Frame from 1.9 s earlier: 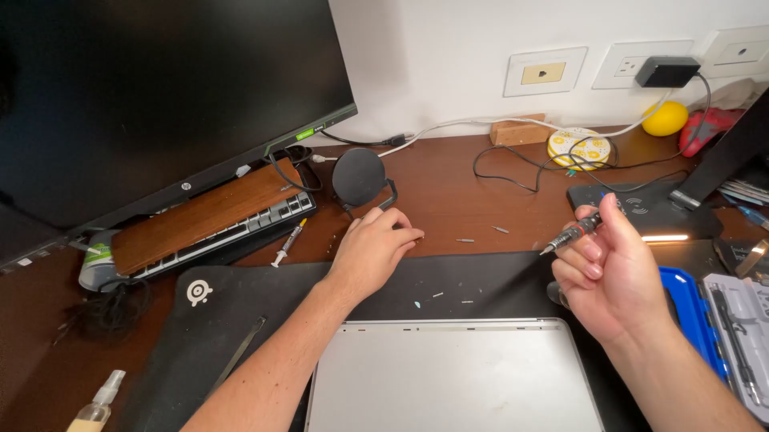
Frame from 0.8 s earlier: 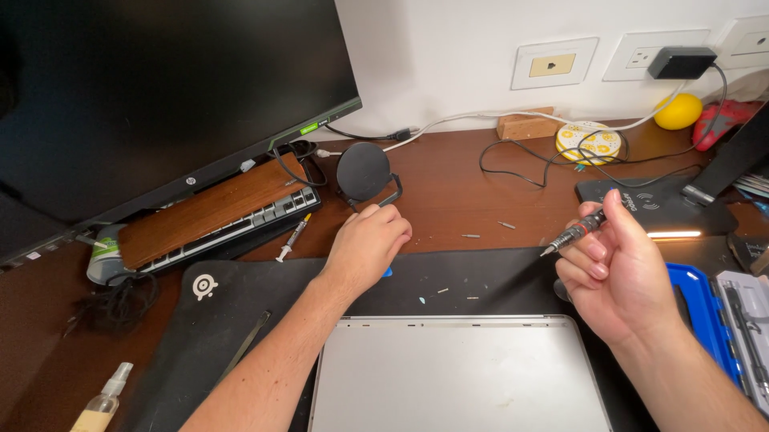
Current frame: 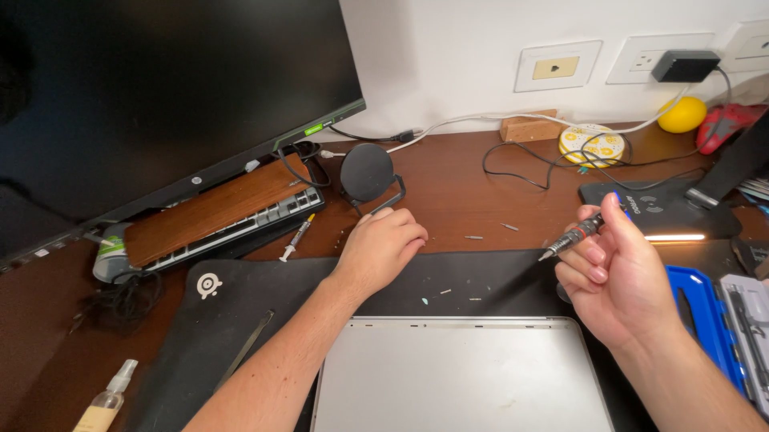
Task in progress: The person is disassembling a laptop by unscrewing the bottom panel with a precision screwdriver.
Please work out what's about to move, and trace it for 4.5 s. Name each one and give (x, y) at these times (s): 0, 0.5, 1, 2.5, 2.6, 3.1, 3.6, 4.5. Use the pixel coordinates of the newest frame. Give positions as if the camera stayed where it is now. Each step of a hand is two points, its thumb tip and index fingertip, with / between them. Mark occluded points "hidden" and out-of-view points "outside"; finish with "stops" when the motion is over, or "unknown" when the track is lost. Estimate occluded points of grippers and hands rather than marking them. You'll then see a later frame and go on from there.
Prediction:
black precision screwdriver with red ring: (574, 235) (574, 234) (561, 233) (533, 266) (533, 271) (542, 269) (534, 273) (534, 273)
left hand: (419, 240)/(423, 243) (409, 222)/(416, 229) (454, 275)/(448, 253) (451, 271)/(440, 246) (452, 272)/(441, 246) (448, 265)/(438, 243) (449, 265)/(439, 242) (450, 267)/(440, 248)
right hand: (609, 192)/(588, 217) (608, 193)/(584, 215) (589, 209)/(573, 222) (550, 263)/(549, 255) (547, 268)/(548, 262) (565, 266)/(561, 257) (551, 275)/(552, 261) (551, 275)/(552, 262)

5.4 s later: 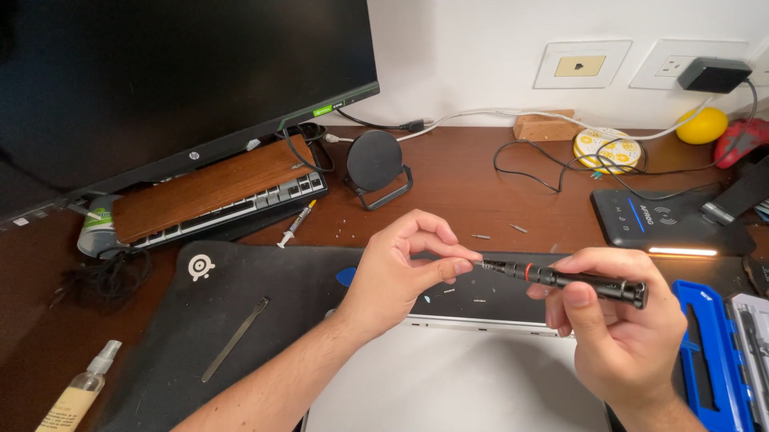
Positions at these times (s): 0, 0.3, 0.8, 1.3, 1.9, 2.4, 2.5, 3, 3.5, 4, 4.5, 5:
black precision screwdriver with red ring: (556, 277) (560, 273) (568, 271) (568, 272) (570, 267) (568, 266) (570, 270) (478, 302) (471, 305) (470, 307) (430, 286) (426, 290)
tiny laptop screw: (475, 262) (473, 257) (475, 260) (477, 260) (479, 260) (479, 256) (477, 273) (422, 326) (420, 325) (419, 325) (416, 327) (413, 330)
left hand: (467, 264)/(449, 246) (468, 264)/(451, 243) (466, 269)/(476, 257) (471, 264)/(475, 265) (469, 263)/(478, 262) (465, 271)/(475, 257) (456, 276)/(463, 262) (409, 332)/(400, 311) (408, 331)/(399, 311) (407, 331)/(397, 312) (408, 332)/(401, 310) (380, 313)/(446, 273)
right hand: (578, 283)/(574, 269) (588, 280)/(579, 263) (597, 272)/(586, 263) (596, 274)/(585, 263) (598, 270)/(584, 259) (593, 267)/(581, 255) (600, 263)/(585, 257) (486, 295)/(485, 297) (479, 299)/(476, 300) (473, 302)/(471, 301) (419, 309)/(417, 273) (418, 293)/(438, 273)

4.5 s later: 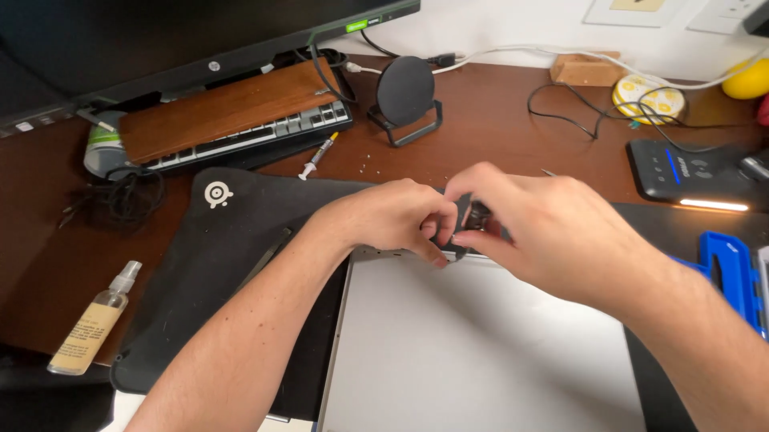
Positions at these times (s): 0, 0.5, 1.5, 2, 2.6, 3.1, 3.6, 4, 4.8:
black precision screwdriver with red ring: (476, 220) (471, 224) (472, 230) (473, 229) (486, 224) (639, 157) (622, 173) (615, 177) (625, 174)
left hand: (441, 268)/(435, 246) (421, 245)/(491, 208) (433, 262)/(461, 232) (416, 243)/(474, 202) (387, 158)/(397, 160) (427, 182)/(438, 182) (455, 179)/(472, 175) (462, 176)/(459, 185) (466, 173)/(459, 180)
right hand: (462, 242)/(463, 206) (463, 225)/(484, 207) (484, 241)/(479, 222) (479, 235)/(486, 221) (477, 243)/(488, 236) (691, 114)/(653, 138) (671, 132)/(636, 153) (666, 133)/(633, 155) (674, 134)/(643, 153)

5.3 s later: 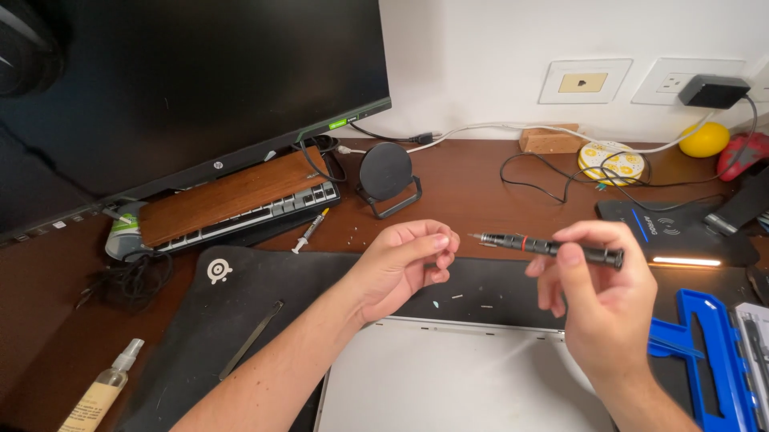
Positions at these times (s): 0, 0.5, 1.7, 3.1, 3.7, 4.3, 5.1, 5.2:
black precision screwdriver with red ring: (544, 247) (507, 277) (512, 271) (436, 284) (366, 287) (363, 288) (352, 291) (341, 291)
tiny laptop screw: (452, 236) (444, 240) (448, 232) (400, 317) (348, 320) (346, 320) (344, 321) (339, 320)
left hand: (449, 240)/(450, 247) (443, 232)/(445, 236) (444, 230)/(448, 231) (358, 321)/(365, 305) (333, 327)/(348, 306) (332, 327)/(346, 300) stops
right hand: (568, 245)/(565, 242) (521, 297)/(524, 273) (519, 281)/(514, 258) (440, 269)/(433, 286) (374, 274)/(368, 285) (369, 277)/(365, 286) (353, 288)/(350, 292) (333, 291)/(332, 289)

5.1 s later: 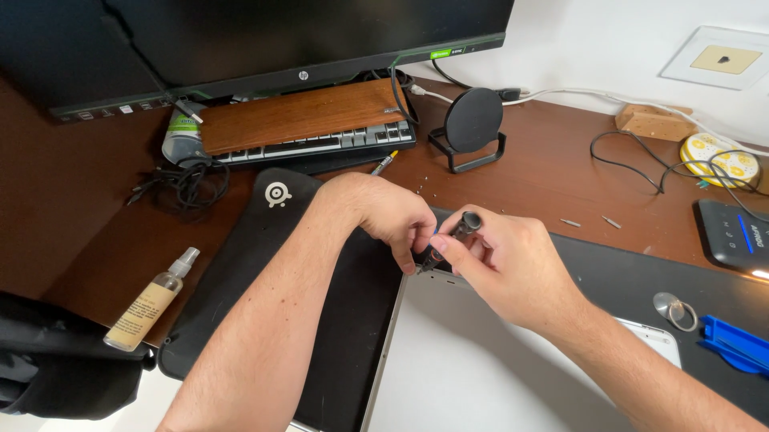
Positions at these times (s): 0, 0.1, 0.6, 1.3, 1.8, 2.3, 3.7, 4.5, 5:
black precision screwdriver with red ring: (447, 245) (443, 242) (420, 235) (420, 239) (424, 239) (424, 238) (604, 183) outside (762, 262)
left hand: (408, 277)/(420, 253) (410, 274)/(419, 252) (408, 274)/(412, 258) (407, 276)/(406, 261) (403, 275)/(405, 256) (404, 276)/(405, 255) (432, 198)/(422, 206) (453, 184)/(462, 181) (503, 218)/(501, 219)
right hand: (449, 242)/(443, 246) (434, 241)/(432, 239) (417, 234)/(427, 228) (409, 239)/(429, 233) (422, 245)/(434, 242) (420, 243)/(435, 246) (607, 190)/(600, 171) outside outside/(766, 252)

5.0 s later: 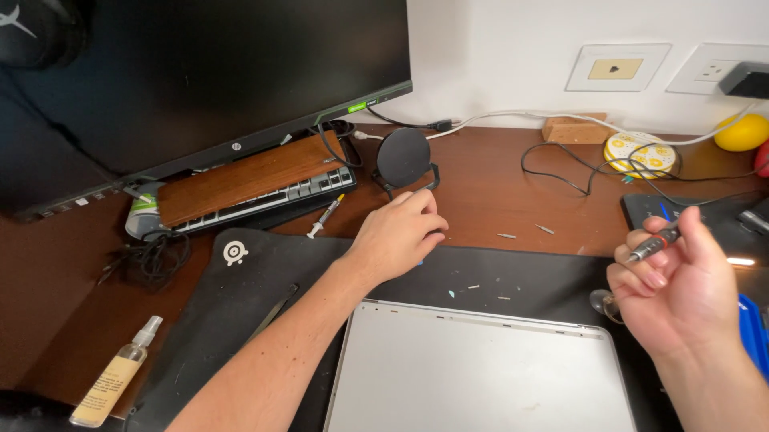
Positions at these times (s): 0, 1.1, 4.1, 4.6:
left hand: (438, 235)/(439, 236) (352, 222)/(354, 234) outside outside

